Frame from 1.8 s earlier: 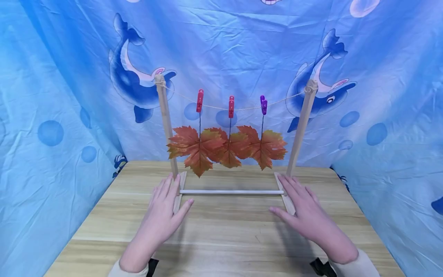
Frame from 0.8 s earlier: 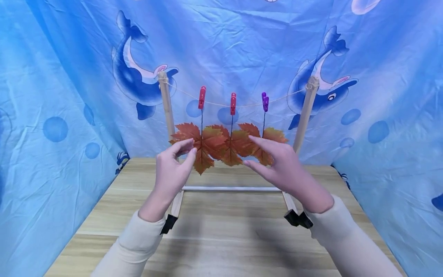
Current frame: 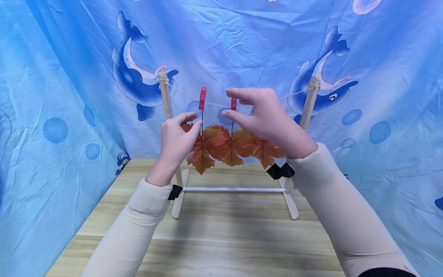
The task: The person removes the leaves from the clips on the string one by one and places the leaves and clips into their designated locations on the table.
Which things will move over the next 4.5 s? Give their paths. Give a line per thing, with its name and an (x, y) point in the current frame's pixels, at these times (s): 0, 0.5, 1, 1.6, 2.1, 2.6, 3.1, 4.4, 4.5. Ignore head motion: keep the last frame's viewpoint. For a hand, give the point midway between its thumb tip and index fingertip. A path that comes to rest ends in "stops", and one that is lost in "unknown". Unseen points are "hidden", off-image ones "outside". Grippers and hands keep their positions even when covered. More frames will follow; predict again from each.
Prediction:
orange-red maple leaf: (204, 147) (204, 147) (204, 148) (205, 145) (205, 149) (209, 162) (208, 173) (200, 210) (200, 213)
red clothespin: (203, 99) (203, 99) (202, 99) (201, 100) (203, 94) (208, 87) (208, 86) (245, 118) (246, 123)
left hand: (195, 116) (199, 113) (201, 117) (201, 118) (201, 122) (203, 134) (204, 145) (203, 178) (203, 180)
right hand: (219, 103) (203, 83) (198, 88) (195, 95) (197, 84) (202, 75) (203, 75) (243, 113) (245, 119)

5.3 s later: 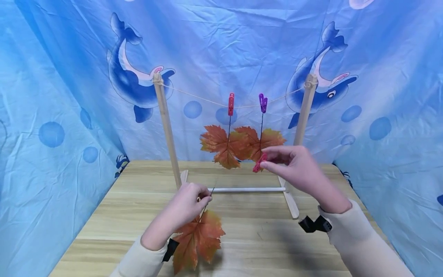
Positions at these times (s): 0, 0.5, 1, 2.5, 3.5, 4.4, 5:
orange-red maple leaf: (199, 239) (197, 248) (200, 250) (208, 255) (208, 256) (200, 255) (200, 255)
red clothespin: (260, 163) (263, 181) (265, 189) (264, 204) (264, 209) stops
left hand: (208, 201) (209, 211) (211, 215) (211, 227) (214, 230) (213, 214) (213, 196)
right hand: (258, 161) (263, 183) (266, 191) (264, 209) (265, 216) (266, 206) (263, 193)

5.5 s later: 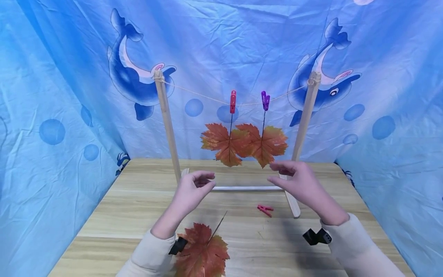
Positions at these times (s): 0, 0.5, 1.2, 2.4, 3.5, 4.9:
orange maple leaf: (227, 143) (227, 143) (227, 143) (232, 144) (231, 147) (222, 171)
red clothespin: (233, 102) (233, 102) (233, 102) (233, 102) (234, 97) (244, 87)
left hand: (211, 180) (211, 161) (215, 138) (228, 117) (231, 123) (222, 146)
right hand: (266, 173) (259, 155) (249, 120) (228, 91) (229, 88) (242, 74)

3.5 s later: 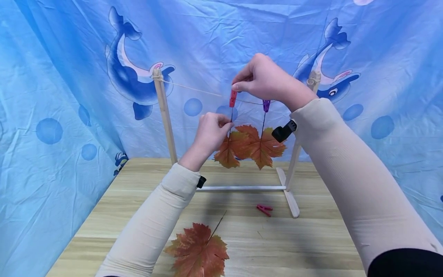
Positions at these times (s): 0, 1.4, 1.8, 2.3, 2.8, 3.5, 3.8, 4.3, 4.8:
orange maple leaf: (230, 147) (221, 171) (219, 177) (214, 185) (210, 193) (204, 204) (202, 210) (199, 220) (196, 229)
red clothespin: (233, 97) (243, 86) (249, 94) (256, 112) (259, 133) (262, 155) (261, 165) (260, 178) (258, 189)
left hand: (230, 123) (222, 146) (219, 150) (215, 158) (210, 166) (205, 176) (204, 181) (202, 188) (200, 194)
right hand: (229, 87) (242, 73) (250, 84) (257, 106) (260, 132) (261, 157) (260, 164) (258, 180) (258, 192)

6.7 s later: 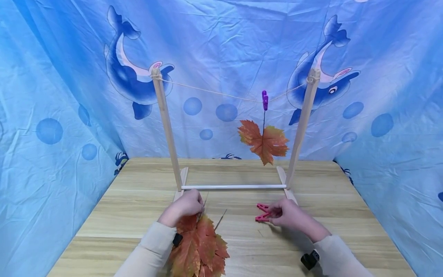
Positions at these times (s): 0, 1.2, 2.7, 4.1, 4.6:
orange maple leaf: (195, 245) (197, 248) (203, 250) stops
orange maple leaf: (264, 141) (264, 141) (264, 141) (272, 145) (274, 145)
left hand: (196, 213) (199, 219) (229, 160) (264, 121) (264, 121)
right hand: (265, 220) (267, 221) (268, 150) (258, 90) (260, 95)

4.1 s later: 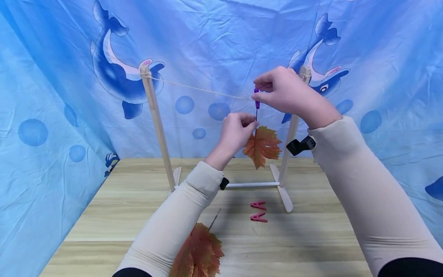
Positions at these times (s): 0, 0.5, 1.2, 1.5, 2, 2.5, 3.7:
orange maple leaf: (262, 145) (265, 144) (251, 160) (245, 169) (238, 177) (228, 198) (196, 236)
purple clothespin: (257, 99) (257, 99) (257, 89) (259, 82) (264, 69) (264, 89) (258, 181)
left hand: (256, 119) (256, 120) (254, 129) (248, 138) (234, 150) (223, 166) (195, 197)
right hand: (250, 89) (252, 94) (254, 79) (257, 70) (264, 57) (265, 81) (255, 183)

